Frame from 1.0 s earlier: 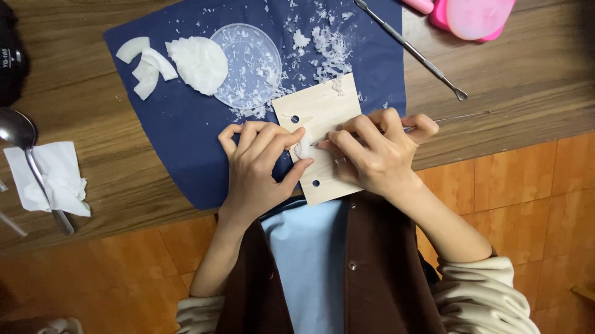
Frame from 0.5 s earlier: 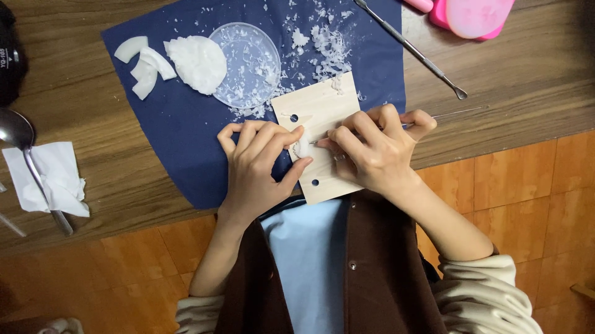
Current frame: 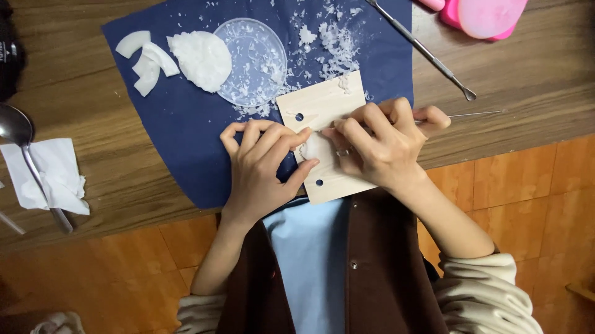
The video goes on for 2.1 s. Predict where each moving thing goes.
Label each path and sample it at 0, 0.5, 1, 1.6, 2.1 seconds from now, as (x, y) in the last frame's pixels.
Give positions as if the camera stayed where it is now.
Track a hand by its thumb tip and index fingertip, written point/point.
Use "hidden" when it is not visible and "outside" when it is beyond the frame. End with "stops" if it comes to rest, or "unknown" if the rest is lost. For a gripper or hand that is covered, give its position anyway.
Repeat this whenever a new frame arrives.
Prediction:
right hand: (348, 122)/(346, 135) (351, 139)/(349, 147) (350, 138)/(350, 143) (343, 138)/(351, 144) (343, 134)/(350, 145)

